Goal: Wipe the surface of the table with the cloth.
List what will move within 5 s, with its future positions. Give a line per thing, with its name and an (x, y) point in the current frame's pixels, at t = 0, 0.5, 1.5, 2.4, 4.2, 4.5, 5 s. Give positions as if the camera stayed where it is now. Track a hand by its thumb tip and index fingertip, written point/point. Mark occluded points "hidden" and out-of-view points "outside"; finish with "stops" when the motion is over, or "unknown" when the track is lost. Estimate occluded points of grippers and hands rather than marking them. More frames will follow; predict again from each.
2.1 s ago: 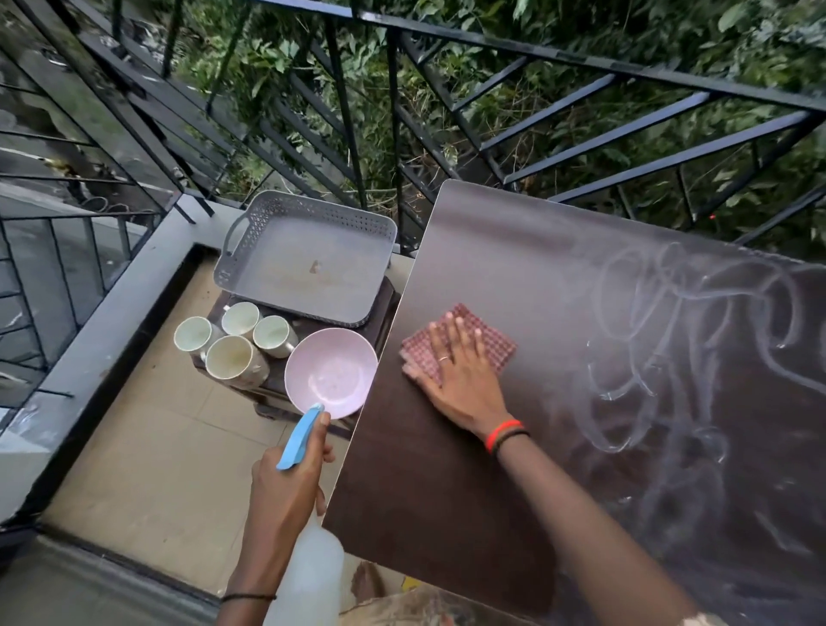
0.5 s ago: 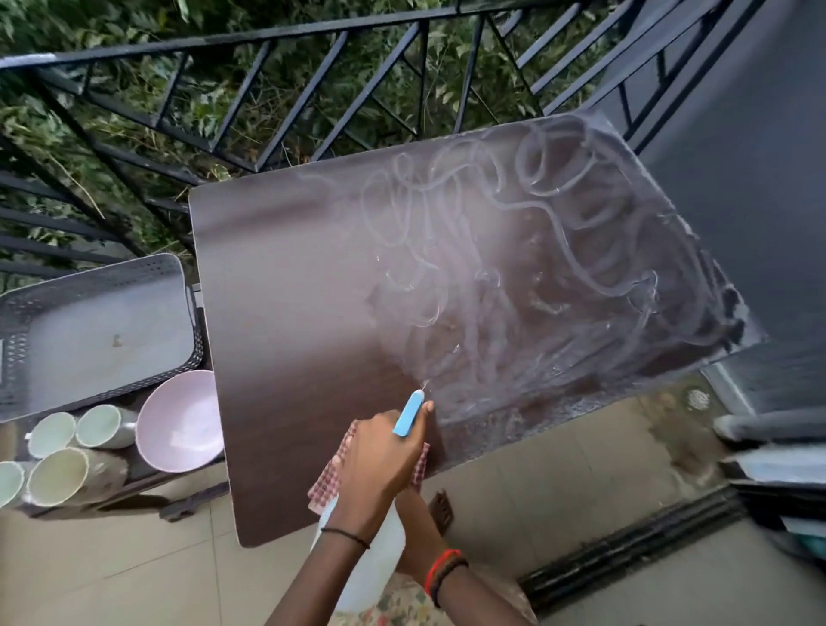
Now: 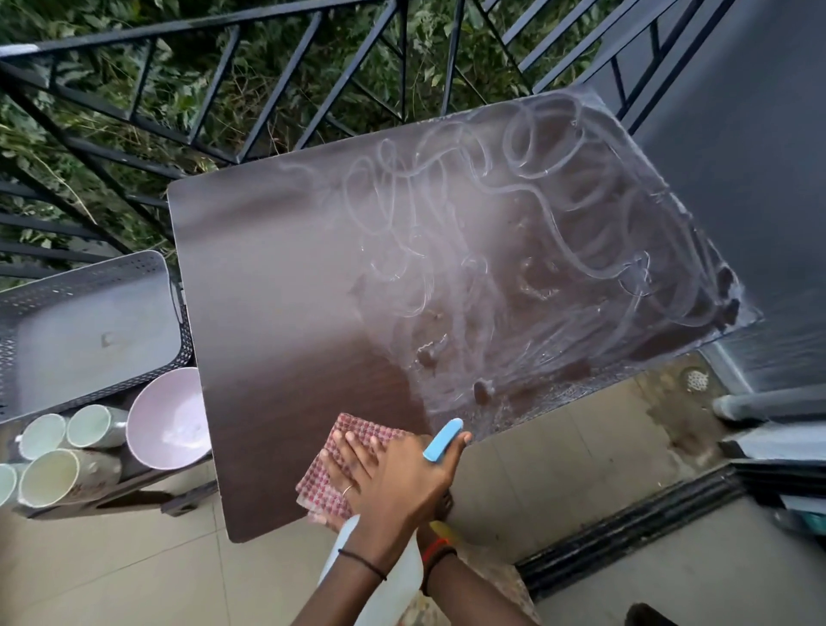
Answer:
red checkered cloth: hidden (487, 429) (468, 353) (408, 324) hidden (411, 278) (434, 281)
white spray bottle with blue nozzle: (385, 558) (323, 537) (289, 511) (330, 414) hidden (322, 337) (317, 317)
left hand: (467, 426)/(434, 475) (373, 393)/(363, 444) (327, 372)/(324, 426) (339, 298)/(345, 346) unknown

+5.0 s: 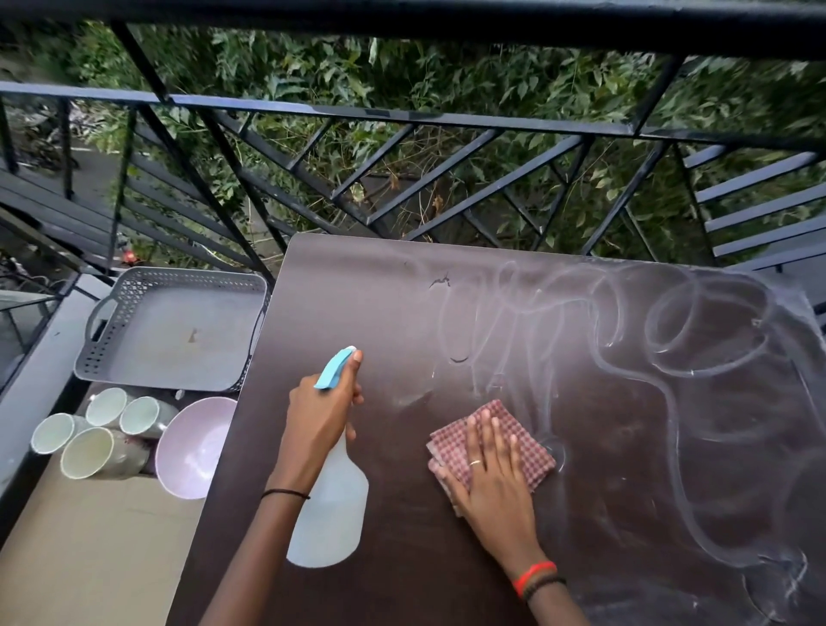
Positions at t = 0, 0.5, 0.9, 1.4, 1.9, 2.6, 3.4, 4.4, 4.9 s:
red checkered cloth: (490, 454) (425, 382) (476, 407) (383, 356) (484, 372) (421, 448) (400, 360) (434, 379) (376, 384)
white spray bottle with blue nozzle: (330, 480) (331, 453) (319, 418) (285, 381) (286, 369) (280, 357) (272, 346) (264, 357) (261, 378)
left hand: (357, 347)/(360, 405) (357, 327)/(358, 380) (348, 300)/(349, 353) (322, 274)/(324, 321) (323, 266)/(318, 313) (317, 257)/(312, 303) (308, 249)/(305, 291) (302, 258)/(299, 300) (306, 277)/(301, 321)
right hand: (442, 465)/(477, 422) (379, 403)/(411, 361) (431, 414)/(466, 374) (345, 375)/(370, 334) (440, 374)/(476, 342) (371, 476)/(403, 427) (361, 386)/(387, 343) (399, 409)/(420, 363) (346, 422)/(364, 372)

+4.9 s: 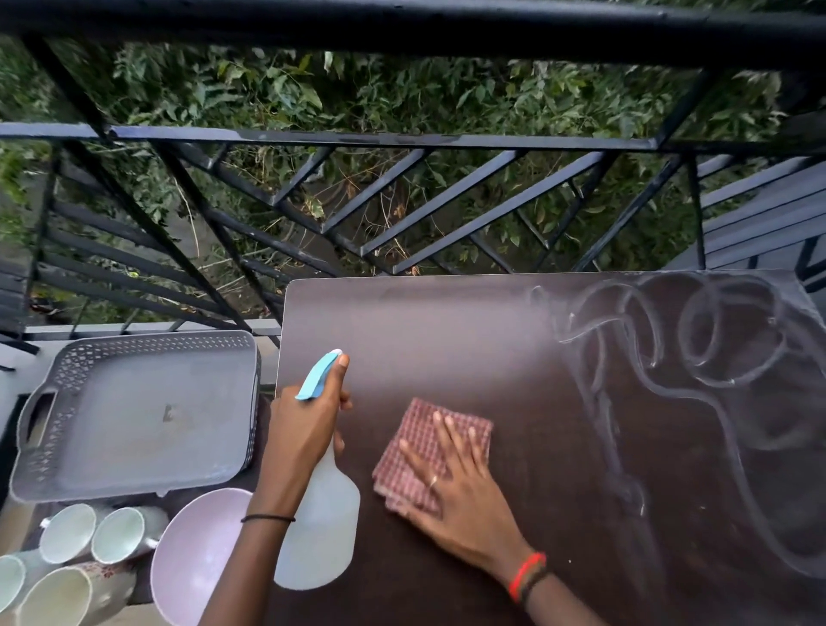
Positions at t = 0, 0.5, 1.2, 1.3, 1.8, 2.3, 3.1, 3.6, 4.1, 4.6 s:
red checkered cloth: (432, 456) (471, 427) (507, 480) (478, 540) (594, 588) outside outside outside outside (646, 591)
white spray bottle with blue nozzle: (320, 496) (349, 519) (401, 609) outside outside outside outside outside outside outside
left hand: (348, 352)/(353, 409) (372, 363)/(381, 423) (413, 436)/(420, 502) (420, 448)/(428, 514) (468, 527)/(476, 600) (593, 609)/outside outside outside outside (646, 607)/outside
right hand: (408, 509)/(415, 444) (432, 463)/(445, 406) (466, 536)/(473, 466) (448, 598)/(450, 516) outside/(553, 563) outside outside outside/(732, 618) outside outside/(608, 559)

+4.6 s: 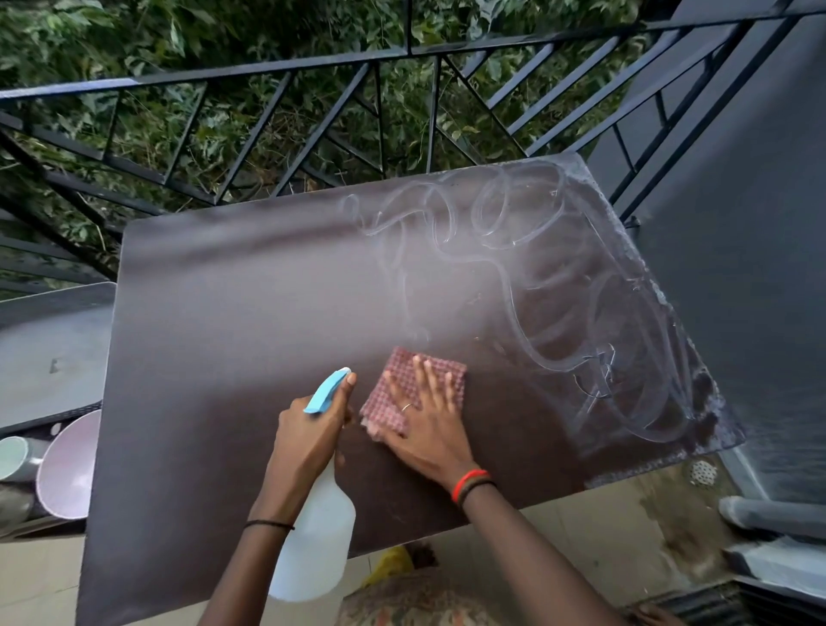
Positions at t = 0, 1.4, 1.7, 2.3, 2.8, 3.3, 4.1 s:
red checkered cloth: (413, 395) (470, 376) (402, 430) (387, 343) (475, 361) (370, 343) (461, 294)
white spray bottle with blue nozzle: (316, 510) (289, 462) (291, 434) (274, 392) (245, 397) (295, 382) (369, 302)
left hand: (349, 372)/(347, 423) (317, 333)/(317, 386) (320, 313)/(319, 364) (301, 279)/(299, 327) (266, 276)/(272, 328) (314, 269)/(318, 314) (371, 203)/(373, 252)
right hand: (373, 435)/(386, 380) (425, 395)/(446, 351) (366, 466)/(378, 407) (351, 370)/(368, 323) (438, 377)/(457, 335) (344, 378)/(345, 328) (433, 316)/(443, 277)

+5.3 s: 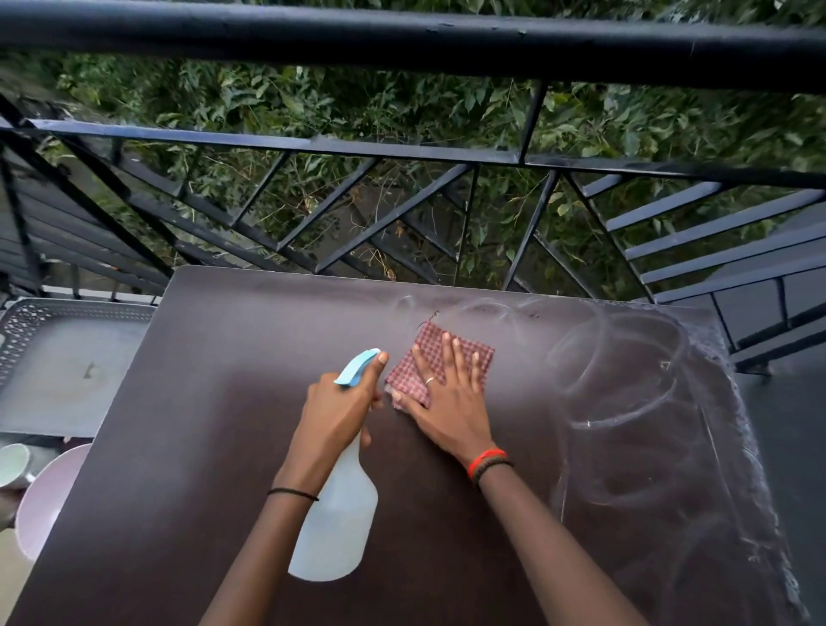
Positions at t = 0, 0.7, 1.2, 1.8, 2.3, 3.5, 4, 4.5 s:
red checkered cloth: (439, 368) (430, 309) (462, 405) (437, 416) (336, 312) (395, 570) (334, 530) (472, 621)
white spray bottle with blue nozzle: (337, 492) (316, 435) (288, 429) (245, 438) (208, 459) (188, 564) outside outside
left hand: (383, 350)/(378, 402) (352, 309)/(351, 359) (328, 305)/(327, 356) (289, 313)/(288, 362) (254, 329)/(253, 381) (242, 412)/(247, 459) (221, 469)/(227, 516) (218, 533)/(222, 587)
right hand: (400, 393)/(418, 344) (385, 338)/(403, 295) (421, 434)/(443, 382) (393, 444)/(420, 392) (295, 351)/(315, 307) (353, 608)/(381, 530) (283, 582)/(309, 503) outside/(442, 567)

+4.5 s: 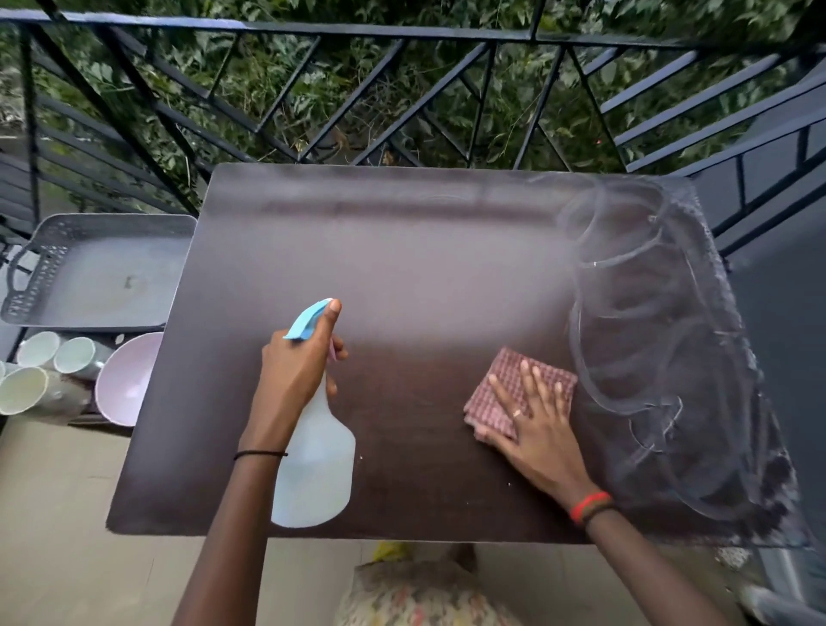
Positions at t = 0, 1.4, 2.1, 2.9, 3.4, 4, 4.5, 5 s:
red checkered cloth: (520, 398) (534, 512) (655, 520) (769, 510) (648, 484) (708, 436) (766, 466) (606, 439)
white spray bottle with blue nozzle: (314, 439) (435, 526) (554, 507) (535, 540) (542, 504) (611, 471) (641, 460) (619, 472)
left hand: (337, 301)/(335, 358) (489, 375)/(478, 432) (663, 420)/(616, 448) (649, 449)/(609, 486) (638, 400)/(614, 447) (682, 356)/(658, 404) (681, 329)/(662, 381) (654, 332)/(624, 389)
right hand: (475, 421)/(490, 371) (504, 541)/(523, 480) (608, 523)/(644, 481) (726, 492)/(770, 471) (605, 493)/(643, 453) (648, 449)/(675, 409) (724, 478)/(744, 439) (582, 482)/(580, 424)

